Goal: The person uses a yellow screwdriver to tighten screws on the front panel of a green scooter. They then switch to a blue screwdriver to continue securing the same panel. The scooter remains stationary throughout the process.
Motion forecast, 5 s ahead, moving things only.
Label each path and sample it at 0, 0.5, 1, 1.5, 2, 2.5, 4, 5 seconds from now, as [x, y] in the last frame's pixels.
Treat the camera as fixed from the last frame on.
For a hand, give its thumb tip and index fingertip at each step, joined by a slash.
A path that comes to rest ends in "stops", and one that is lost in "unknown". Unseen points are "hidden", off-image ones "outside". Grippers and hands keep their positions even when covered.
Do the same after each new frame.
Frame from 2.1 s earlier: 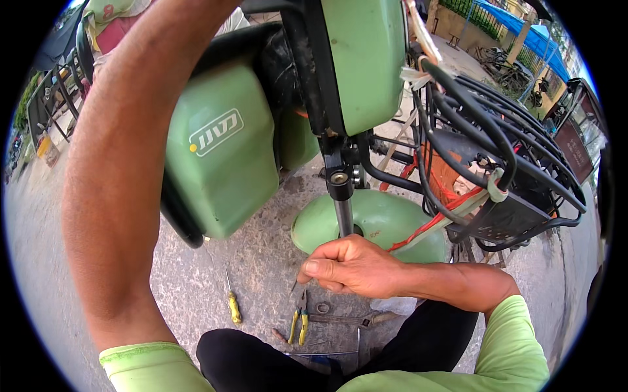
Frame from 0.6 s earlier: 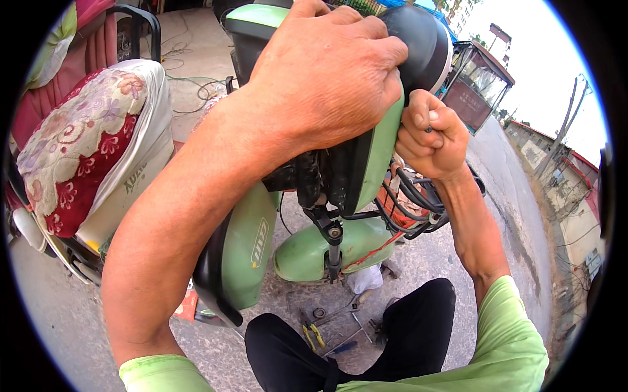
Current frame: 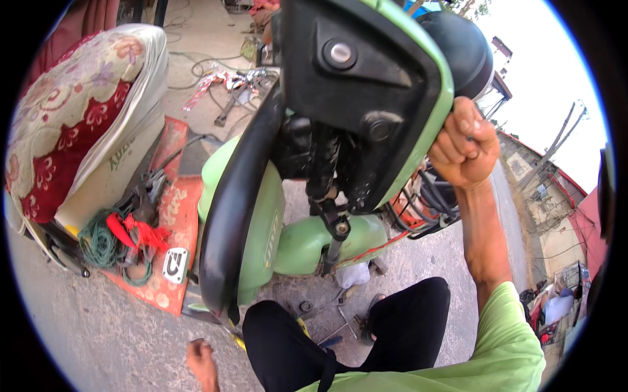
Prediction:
yellow-handled screwdriver: [238, 340] [238, 340] [228, 340] [176, 355] [127, 361] [385, 252] [439, 220] [353, 288]
small dark screw: [471, 139] hidden hidden hidden [461, 123] [446, 134] [442, 128] [393, 105]
left hand: [203, 349]/[202, 345] [247, 351]/[235, 351] [246, 346]/[239, 348] [190, 363]/[187, 360] [147, 373]/[130, 346] [260, 317]/[219, 264] [326, 284]/[304, 256] [250, 344]/[196, 287]

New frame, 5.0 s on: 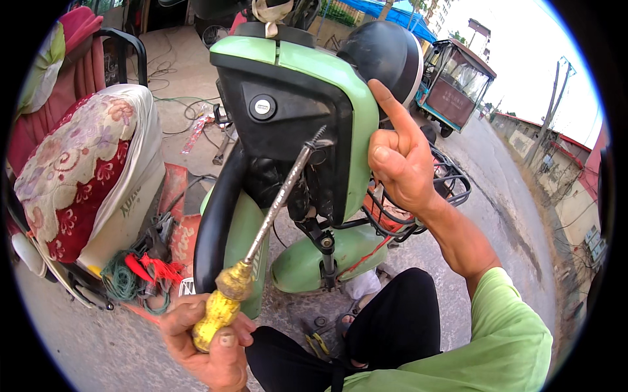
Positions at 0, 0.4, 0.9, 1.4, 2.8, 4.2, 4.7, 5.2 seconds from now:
yellow-handled screwdriver: [238, 277] [190, 226] [204, 184] [236, 173] [256, 176] [168, 269] [145, 320] [164, 302]
small dark screw: [320, 132] [318, 114] [305, 108] [262, 125] [265, 117] [253, 129] [167, 228] hidden
left hand: [226, 334]/[190, 296] [179, 268]/[160, 238] [180, 227]/[169, 198] [189, 221]/[179, 189] [202, 216]/[191, 181] [173, 285]/[156, 260] [158, 333]/[145, 321] [170, 308]/[163, 304]
right hand: [377, 146]/[372, 89] [378, 142]/[380, 84] [362, 155]/[387, 82] [363, 154]/[399, 84] [365, 163]/[409, 89] [348, 152]/[375, 79] [353, 146]/[375, 78] [364, 136]/[372, 79]

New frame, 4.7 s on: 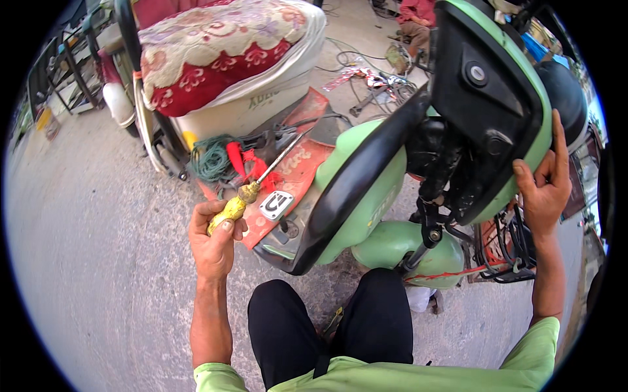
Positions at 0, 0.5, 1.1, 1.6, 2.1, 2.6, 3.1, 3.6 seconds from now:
yellow-handled screwdriver: [250, 192] [250, 198] [261, 210] stops
left hand: [228, 221]/[223, 203] [245, 209]/[240, 202] [241, 204]/[238, 198] [509, 116]/[534, 79] [503, 97]/[535, 82] [495, 76]/[527, 44] outside outside/[459, 7]
right hand: [516, 159]/[553, 113] [523, 158]/[548, 113] [519, 179]/[554, 123] [509, 189]/[544, 127] [538, 165]/[519, 166] [543, 148]/[515, 144] [539, 145]/[509, 153] [541, 149]/[510, 157]

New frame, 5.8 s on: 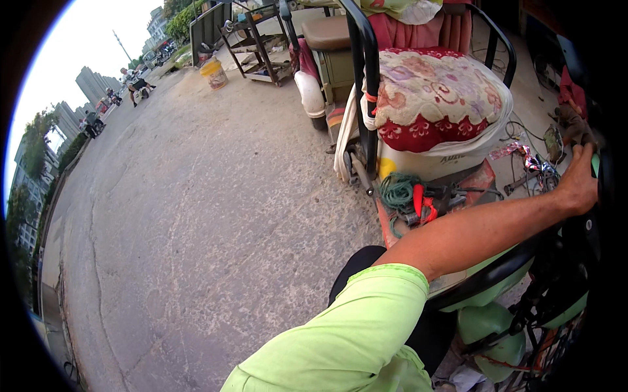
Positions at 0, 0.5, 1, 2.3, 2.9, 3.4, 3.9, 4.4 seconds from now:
small dark screw: hidden hidden hidden hidden [565, 285] [538, 328] [513, 340] [501, 353]

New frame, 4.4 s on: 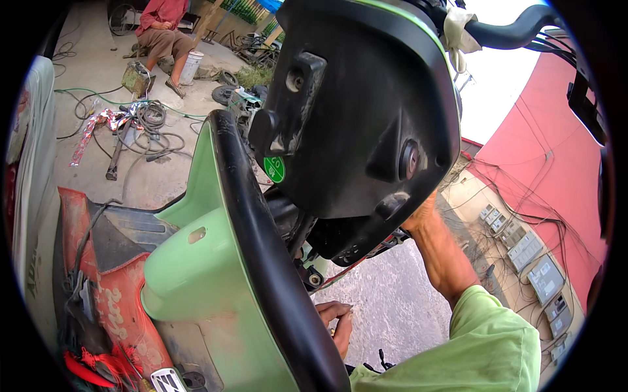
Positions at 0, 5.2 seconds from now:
left hand: [345, 317]/[342, 309] outside

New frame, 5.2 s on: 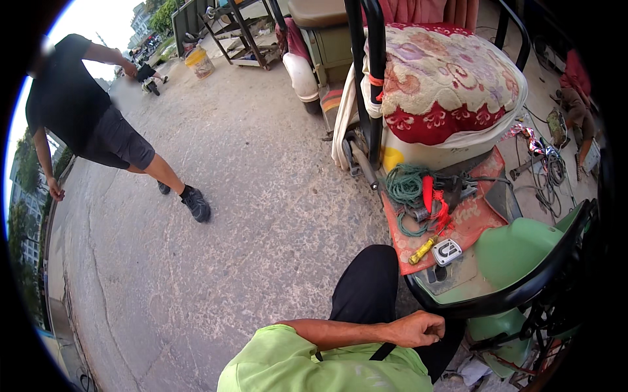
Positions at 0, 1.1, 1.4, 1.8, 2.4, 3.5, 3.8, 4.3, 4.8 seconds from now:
yellow-handled screwdriver: [430, 243] [430, 243] [430, 243] [430, 243] [430, 243] [430, 243] [430, 243] [423, 241] [416, 232]
small dark screw: hidden hidden [461, 349] [558, 308] hidden hidden hidden hidden hidden
left hand: [434, 339]/[437, 336] [434, 341]/[436, 338] [455, 348]/[463, 343] [556, 309]/[561, 298] unknown

